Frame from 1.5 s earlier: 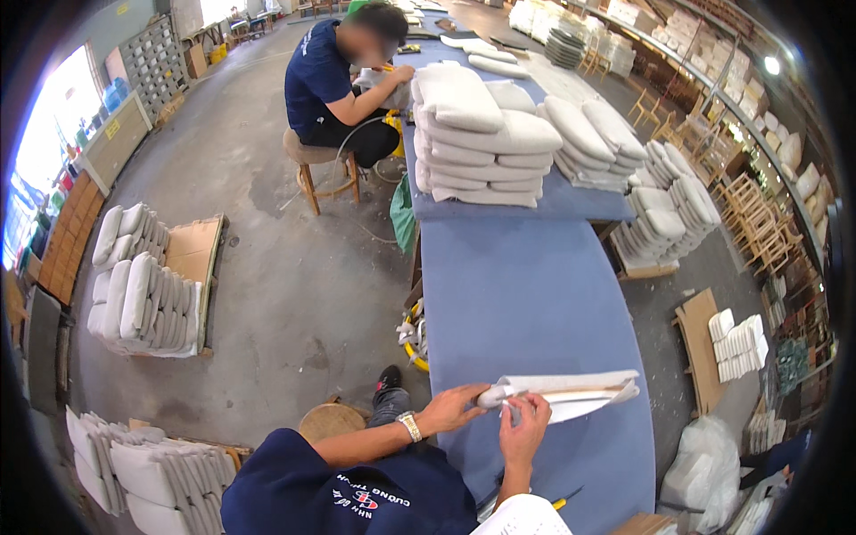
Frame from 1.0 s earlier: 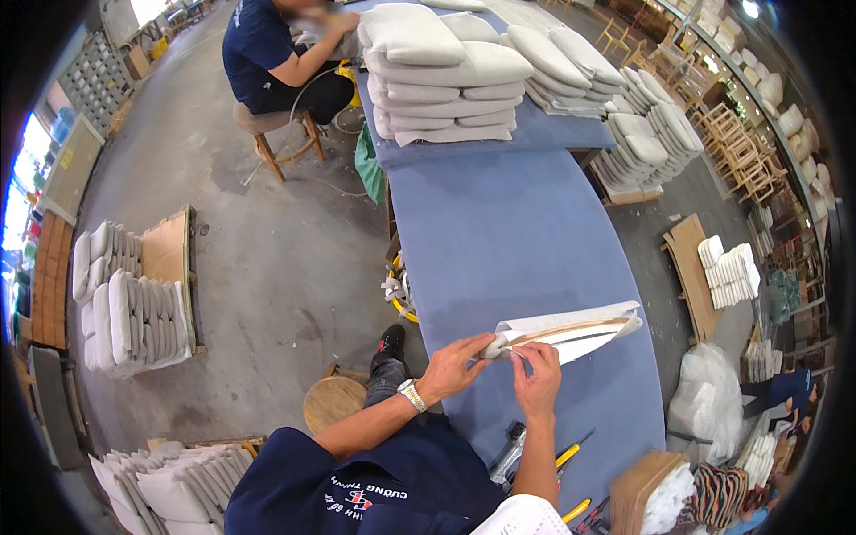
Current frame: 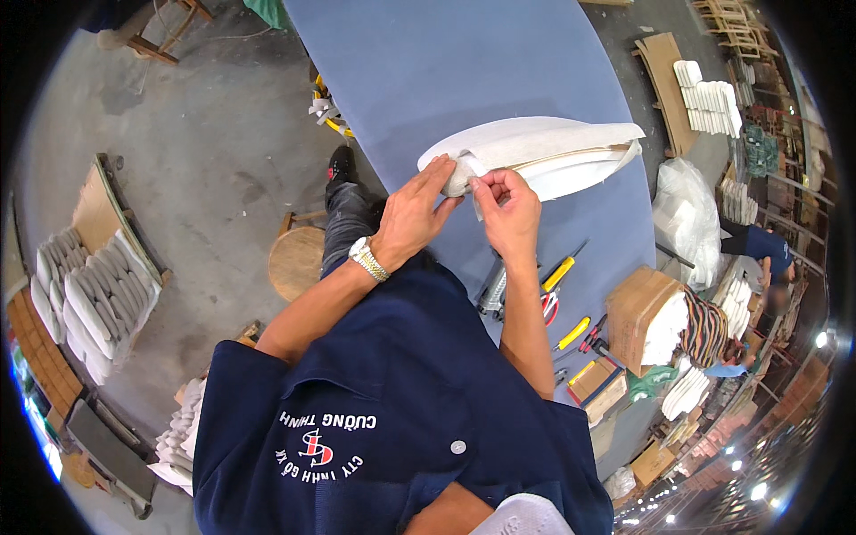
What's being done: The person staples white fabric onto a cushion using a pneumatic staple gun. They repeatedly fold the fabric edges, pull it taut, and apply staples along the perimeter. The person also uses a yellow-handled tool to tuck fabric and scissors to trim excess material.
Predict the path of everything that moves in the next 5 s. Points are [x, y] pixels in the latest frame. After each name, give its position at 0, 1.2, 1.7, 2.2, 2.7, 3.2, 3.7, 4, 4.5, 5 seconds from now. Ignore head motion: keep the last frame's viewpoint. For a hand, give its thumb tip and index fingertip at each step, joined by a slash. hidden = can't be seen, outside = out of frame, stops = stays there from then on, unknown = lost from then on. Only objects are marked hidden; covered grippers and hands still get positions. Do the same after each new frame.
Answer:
white fabric-covered cushion: [535, 156] [553, 138] [550, 129] [544, 135] [543, 140] [547, 142] [549, 133] [548, 133] [543, 143] [545, 135]
silver pneumatic staple gun: [492, 290] [492, 290] [492, 290] [498, 266] [534, 262] [510, 207] [503, 194] [495, 190] [480, 207] [486, 203]
left hand: [455, 199]/[453, 161] [454, 179]/[464, 143] [456, 164]/[445, 134] [455, 168]/[437, 133] [459, 167]/[437, 135] [460, 169]/[459, 135] [447, 164]/[460, 129] [441, 165]/[455, 129] [432, 175]/[450, 140] [439, 166]/[453, 128]
right hand: [471, 182]/[482, 183] [493, 153]/[489, 148] [497, 162]/[492, 160] [491, 277]/[515, 271] [530, 257]/[540, 250] [488, 219]/[495, 204] [478, 207]/[486, 192] [474, 204]/[482, 184] [457, 218]/[469, 193] [460, 215]/[468, 197]

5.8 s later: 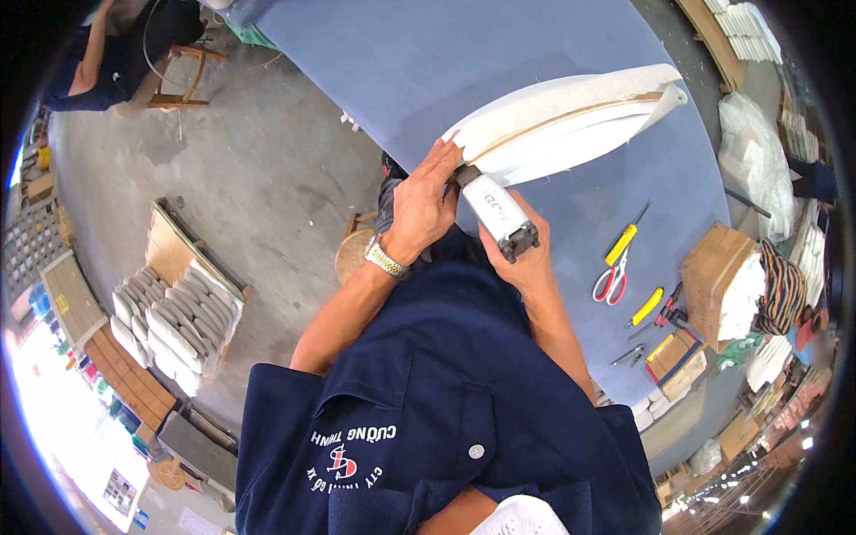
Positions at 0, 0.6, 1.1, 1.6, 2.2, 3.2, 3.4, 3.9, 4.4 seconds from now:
white fabric-covered cushion: [562, 124] [560, 146] [557, 150] [546, 154] [546, 141] [572, 124] [573, 107] [551, 83] [558, 91]
silver pneumatic staple gun: [496, 214] [577, 255] [557, 264] stops
left hand: [444, 186]/[460, 142] [490, 203]/[464, 151] [497, 217]/[487, 168] [505, 225]/[491, 169] [500, 195]/[486, 149] [474, 178]/[471, 147] [466, 170]/[465, 139] [457, 132]/[450, 111] [465, 146]/[450, 113]
right hand: [480, 222]/[487, 193] [556, 265]/[571, 256] [546, 184]/[513, 211] [530, 184]/[515, 219] [524, 167]/[520, 208] [499, 160]/[493, 190] [487, 153]/[482, 172] [466, 137]/[459, 152] [480, 151]/[474, 166]

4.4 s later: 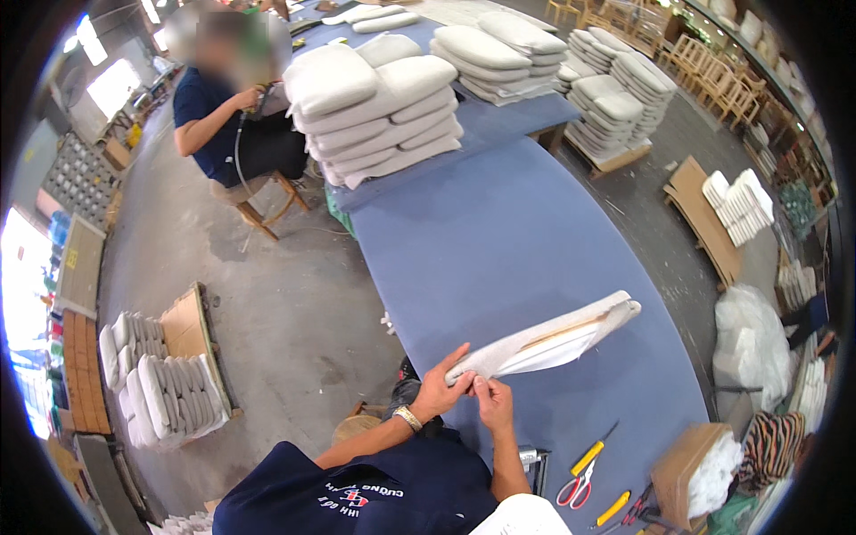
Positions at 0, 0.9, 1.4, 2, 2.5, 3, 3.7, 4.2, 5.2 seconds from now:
white fabric-covered cushion: [546, 340] [549, 357] [546, 363] [540, 368] [540, 368] [543, 371] [541, 371] [549, 367] [489, 418]
silver pneumatic staple gun: [532, 468] [524, 469] [543, 449] [504, 427] [499, 428] [489, 430] [553, 466] stops
left hand: [469, 375]/[465, 348] [487, 383]/[480, 354] [487, 389]/[480, 359] [485, 403]/[486, 367] [477, 414]/[491, 373] [465, 411]/[484, 371] [468, 419]/[485, 383] [463, 402]/[477, 362] [470, 441]/[515, 416]
right hand: [479, 380]/[473, 391] [511, 475]/[541, 458] [536, 449]/[552, 439] [493, 439]/[510, 404] [489, 439]/[500, 406] [474, 438]/[493, 406] [556, 418]/[592, 411] [629, 357]/[611, 359] [526, 463]/[539, 462]

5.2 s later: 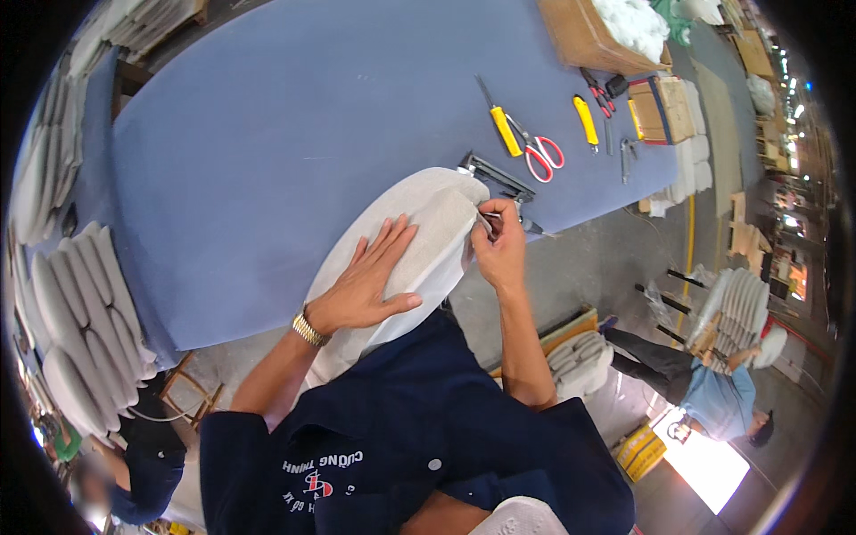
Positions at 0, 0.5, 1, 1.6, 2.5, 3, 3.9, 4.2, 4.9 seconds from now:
white fabric-covered cushion: [399, 261] [392, 248] [400, 233] [415, 225] [399, 235] [401, 236] [374, 244] [378, 242] [396, 251]
left hand: [419, 303]/[407, 226] [427, 282]/[451, 204] [423, 276]/[458, 203] [414, 259]/[446, 197] [426, 256]/[461, 196] [431, 258]/[465, 198] [446, 256]/[474, 200] [445, 252]/[472, 205] [396, 236]/[404, 197]
right hand: [476, 223]/[481, 207] [459, 218]/[470, 234] [469, 215]/[471, 237] [453, 216]/[457, 216] [461, 212]/[466, 212] [474, 210]/[471, 218] [484, 208]/[488, 225] [486, 209]/[487, 227] [484, 223]/[483, 239]

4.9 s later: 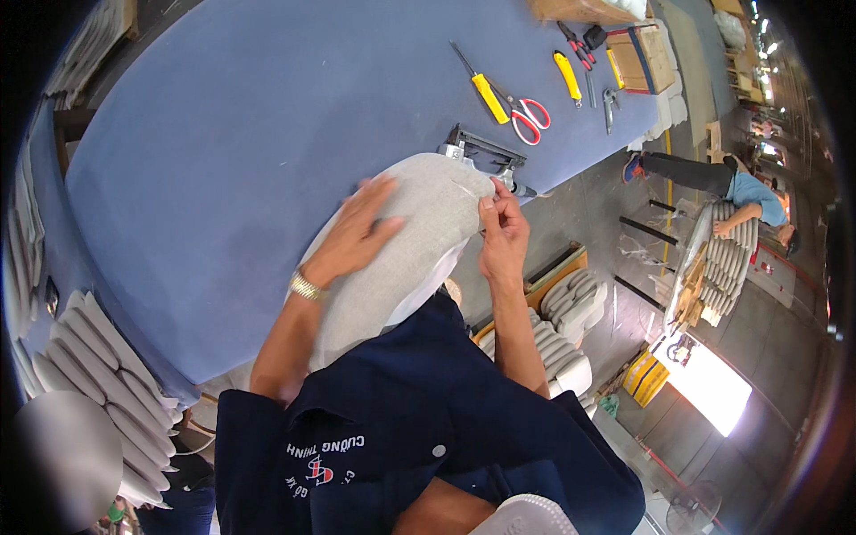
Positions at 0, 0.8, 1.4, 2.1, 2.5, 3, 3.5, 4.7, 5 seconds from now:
white fabric-covered cushion: [399, 243] [394, 229] [392, 231] [411, 224] [417, 220] [412, 213] [405, 219] stops
silver pneumatic staple gun: [484, 158] [484, 158] [484, 158] [484, 158] [481, 165] [477, 168] [515, 209] stops
left hand: [396, 229]/[395, 185] [435, 195]/[436, 160] [440, 183]/[436, 149] [435, 195]/[411, 140] [447, 198]/[423, 146] [450, 192]/[427, 141] [440, 206]/[431, 143] [445, 215]/[438, 142] [447, 210]/[439, 135]
right hand: [483, 200]/[484, 216] [476, 191]/[479, 210] [464, 185]/[466, 204] [442, 180]/[438, 191] [467, 196]/[470, 169] [479, 190]/[479, 146] [505, 233]/[494, 184] [500, 230]/[489, 182] [495, 221]/[485, 180]

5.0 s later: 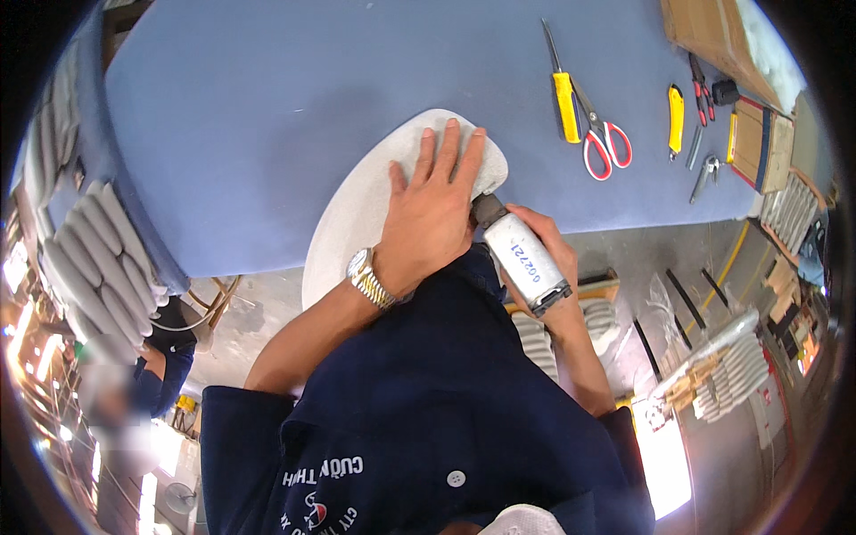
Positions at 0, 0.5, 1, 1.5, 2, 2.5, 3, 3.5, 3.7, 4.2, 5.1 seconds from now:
white fabric-covered cushion: [397, 210] [405, 222] [399, 221] [400, 215] [397, 215] [396, 208] [397, 230] [393, 219] [395, 226] [397, 218] [394, 219]
silver pneumatic staple gun: [522, 257] [526, 229] [521, 231] [516, 246] [516, 242] [519, 244] [517, 181] [516, 179] [513, 193] [500, 224] [504, 244]
left hand: [458, 219]/[478, 132] [428, 160]/[419, 120] [464, 202]/[439, 133] [450, 208]/[436, 136] [451, 203]/[440, 133] [458, 207]/[449, 139] [429, 171]/[422, 109] [436, 177]/[420, 120] [453, 198]/[420, 132] [432, 199]/[393, 140] [435, 215]/[406, 153]
right hand: [500, 258]/[510, 208] [510, 239]/[513, 194] [504, 237]/[511, 191] [498, 251]/[505, 204] [499, 249]/[505, 203] [502, 253]/[504, 204] [501, 201]/[510, 172] [491, 200]/[499, 172] [494, 216]/[495, 176] [482, 237]/[484, 192] [488, 259]/[485, 211]

